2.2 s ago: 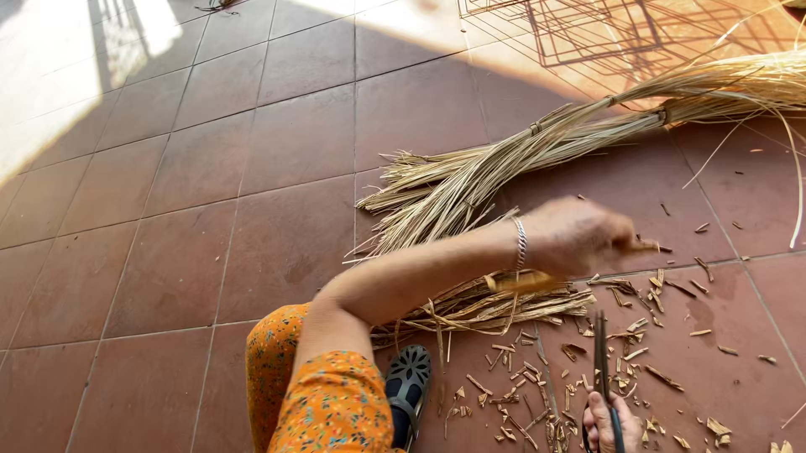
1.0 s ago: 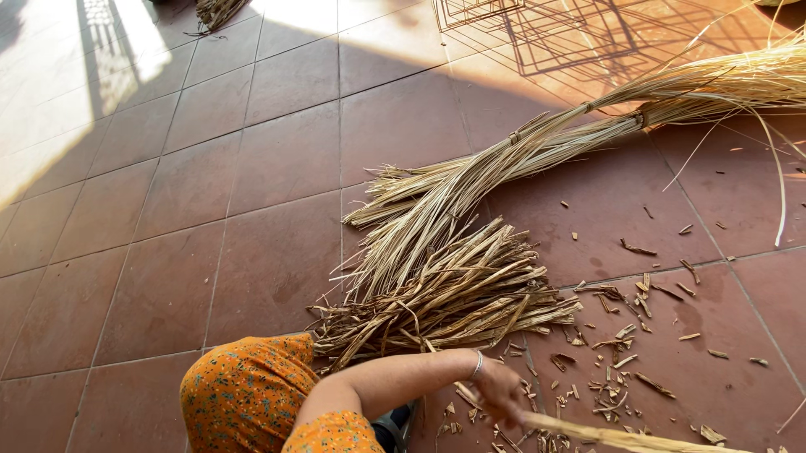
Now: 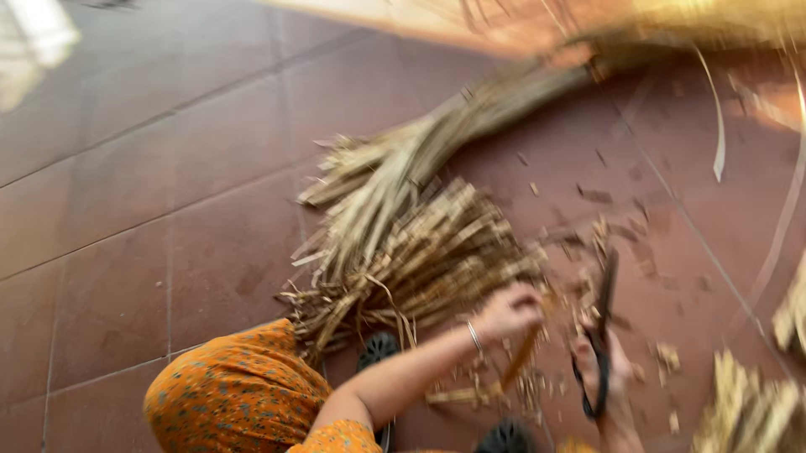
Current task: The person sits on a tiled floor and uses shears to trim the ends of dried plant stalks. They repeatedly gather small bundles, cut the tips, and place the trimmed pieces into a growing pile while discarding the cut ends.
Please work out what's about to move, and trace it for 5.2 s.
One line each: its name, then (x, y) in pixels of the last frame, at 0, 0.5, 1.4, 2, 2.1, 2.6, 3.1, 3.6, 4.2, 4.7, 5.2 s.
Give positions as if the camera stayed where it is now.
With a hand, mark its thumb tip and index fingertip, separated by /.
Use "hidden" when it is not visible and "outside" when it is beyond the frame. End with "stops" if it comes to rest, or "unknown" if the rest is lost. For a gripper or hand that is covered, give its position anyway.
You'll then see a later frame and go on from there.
black metal shears: (598, 333) (546, 363) (550, 371) (534, 368) (530, 366) (531, 366) (550, 375) (545, 373) (538, 368) (537, 372) (545, 373)
small bunch of dried brown stalks: (521, 352) (492, 356) (457, 354) (458, 348) (466, 356) (477, 362) (451, 332) (471, 327) (475, 354) (471, 361) (445, 341)
left hand: (544, 313)/(545, 303) (518, 312)/(521, 317) (482, 293)/(478, 301) (499, 303)/(493, 307) (508, 316)/(503, 319) (517, 325)/(512, 328) (490, 277)/(483, 279) (521, 287)/(516, 286) (521, 328)/(519, 325) (515, 329)/(512, 332) (486, 298)/(484, 291)
right hand: (574, 337)/(578, 316) (555, 373)/(535, 351) (553, 371)/(533, 370) (536, 373)/(528, 363) (534, 372)/(527, 360) (533, 373)/(525, 370) (553, 374)/(534, 375) (544, 373)/(533, 368) (536, 370)/(533, 363) (538, 372)/(526, 376) (544, 372)/(530, 374)

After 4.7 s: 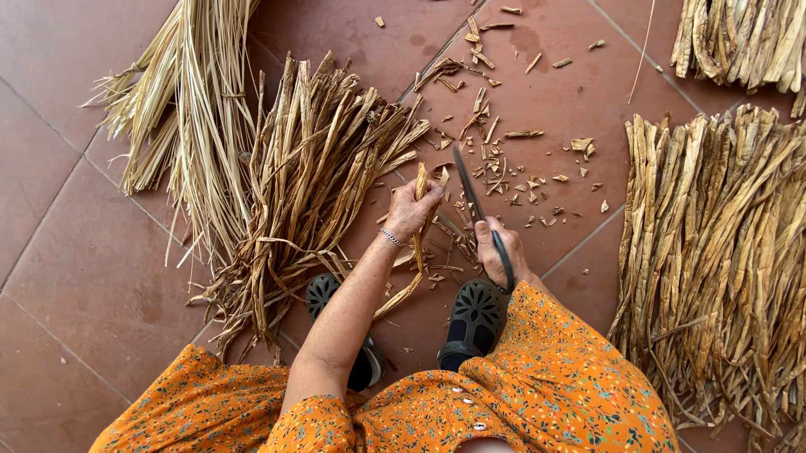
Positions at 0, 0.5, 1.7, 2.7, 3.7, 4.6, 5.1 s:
black metal shears: (481, 219) (488, 216) (495, 212) (475, 216) (480, 216) (478, 213) (496, 208)
small bunch of dried brown stalks: (418, 245) (391, 232) (410, 236) (417, 235) (401, 219) (417, 234) (408, 218)
left hand: (443, 188)/(442, 190) (405, 164)/(398, 159) (421, 170)/(423, 174) (446, 177)/(443, 177) (422, 148)/(408, 144) (446, 176)/(444, 175) (435, 155)/(425, 148)
right hand: (479, 223)/(474, 225) (485, 220)/(477, 221) (490, 215)/(482, 217) (472, 224)/(473, 211) (475, 221)/(472, 216) (474, 220)/(476, 214) (495, 211)/(483, 213)

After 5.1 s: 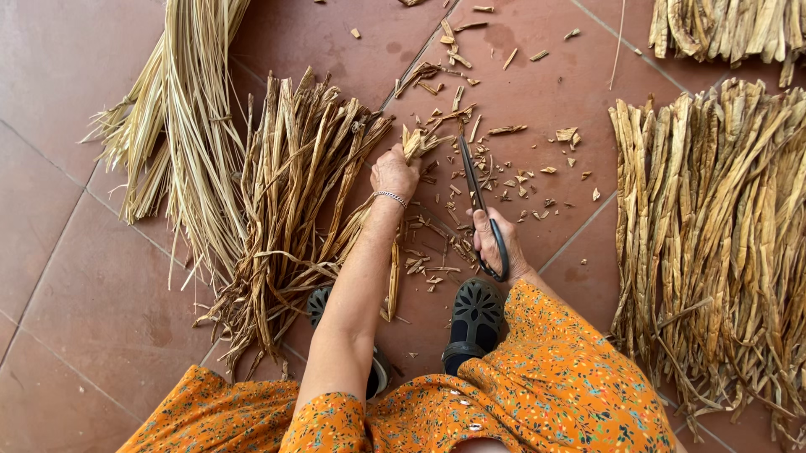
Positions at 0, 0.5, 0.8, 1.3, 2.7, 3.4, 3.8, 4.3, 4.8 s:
black metal shears: (480, 209) (509, 164) (503, 165) (494, 172) (458, 216) (467, 213) (463, 213) (457, 215) (467, 211)
small bunch of dried brown stalks: (397, 226) (415, 245) (415, 248) (410, 259) (404, 241) (380, 224) (399, 237) (403, 240) (376, 215)
left hand: (418, 162)/(407, 157) (444, 213)/(443, 200) (447, 219)/(448, 202) (437, 197)/(436, 198) (425, 188)/(421, 189) (381, 157)/(370, 160) (419, 184)/(417, 180) (427, 178)/(427, 180) (376, 146)/(362, 142)
right hand: (478, 212)/(468, 215) (477, 195)/(492, 165) (477, 202)/(485, 171) (470, 207)/(480, 178) (456, 224)/(453, 221) (463, 223)/(461, 212) (460, 223)/(459, 208) (455, 224)/(454, 215) (467, 217)/(457, 220)

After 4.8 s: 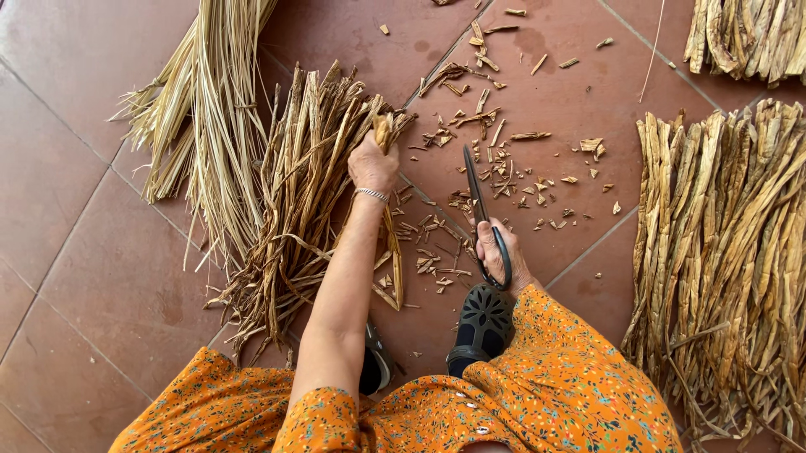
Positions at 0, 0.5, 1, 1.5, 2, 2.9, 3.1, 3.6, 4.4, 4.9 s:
small bunch of dried brown stalks: (389, 216) (382, 213) (401, 242) (405, 240) (397, 236) (411, 243) (412, 244) (412, 247) (403, 232) (415, 249)
left hand: (393, 147)/(379, 142) (377, 147)/(367, 155) (430, 196)/(425, 193) (432, 187)/(430, 187) (403, 173)/(397, 166) (429, 183)/(429, 182) (434, 187)/(433, 186) (429, 188)/(427, 187) (423, 176)/(419, 171) (437, 197)/(437, 196)
right hand: (481, 224)/(471, 226) (479, 226)/(468, 226) (475, 230)/(472, 208) (464, 236)/(467, 219) (485, 220)/(476, 220) (466, 237)/(471, 213) (465, 236)/(472, 211) (474, 223)/(468, 226) (467, 229)/(467, 213) (468, 229)/(465, 222)

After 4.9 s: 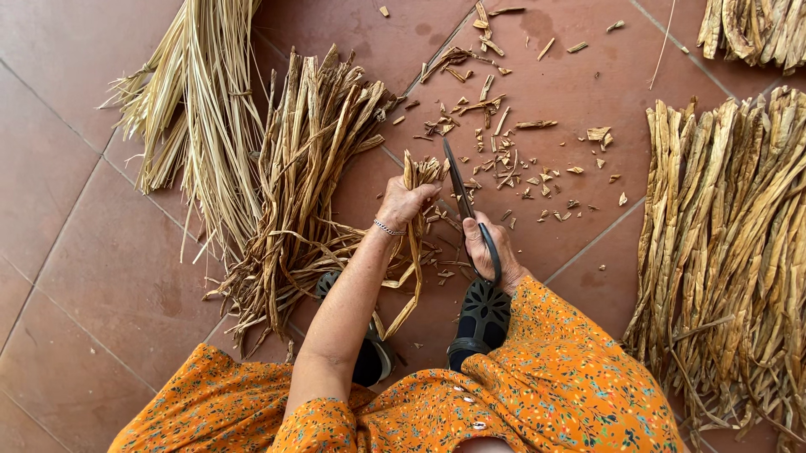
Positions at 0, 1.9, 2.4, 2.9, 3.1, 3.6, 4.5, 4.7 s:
black metal shears: (467, 211) (418, 279) (418, 279) (418, 279) (418, 279) (418, 279) (516, 183) (509, 181)
small bunch of dried brown stalks: (413, 239) (60, 135) (243, 133) (317, 167) (314, 174) (338, 148) (233, 158) (223, 153)
left hand: (437, 187)/(436, 187) outside (63, 178)/(89, 163) (320, 197)/(228, 135) (353, 180)/(279, 99) (352, 162)/(318, 111) (227, 155)/(248, 165) (218, 150)/(243, 162)
right hand: (468, 220)/(464, 213) (254, 152)/(214, 115) (366, 48)/(379, 62) (359, 108)/(361, 111) (360, 131)/(357, 130) (369, 112)/(371, 109) (549, 200)/(564, 172) (538, 210)/(551, 177)

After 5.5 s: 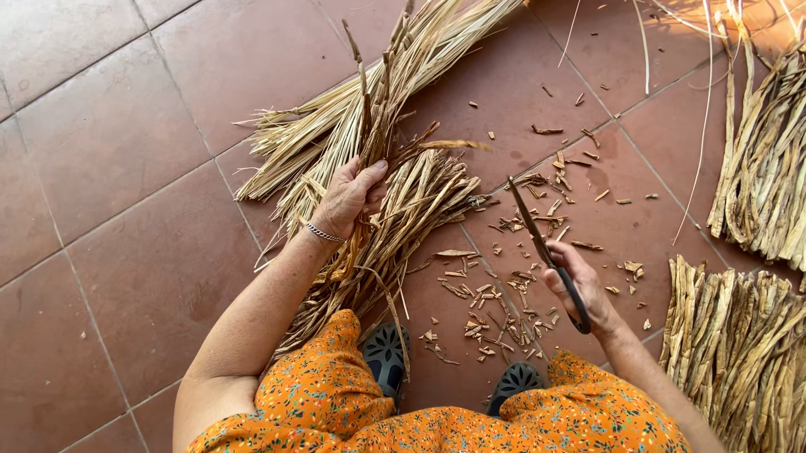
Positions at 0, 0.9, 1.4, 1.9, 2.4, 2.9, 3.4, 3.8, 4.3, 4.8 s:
black metal shears: (548, 255) (474, 213) (478, 229) (487, 231) (520, 218) (539, 219) (548, 207) (580, 208) (636, 206) (633, 206)
small bunch of dried brown stalks: (371, 157) (375, 166) (375, 169) (382, 175) (404, 189) (413, 195) (424, 205) (416, 201) (407, 195) (398, 173)
left hand: (382, 165)/(379, 170) (390, 177)/(391, 177) (394, 184)/(393, 181) (400, 192)/(400, 187) (417, 210)/(420, 204) (421, 218)/(424, 213) (429, 225)/(431, 219) (422, 220)/(424, 214) (411, 218)/(412, 216) (405, 200)/(401, 198)
right hand: (547, 274)/(546, 247) (473, 239)/(483, 195) (478, 251)/(481, 214) (497, 239)/(481, 230) (508, 241)/(518, 194) (521, 233)/(517, 207) (519, 224)/(538, 185) (552, 222)/(546, 197) (630, 213)/(598, 190) (621, 211)/(590, 211)

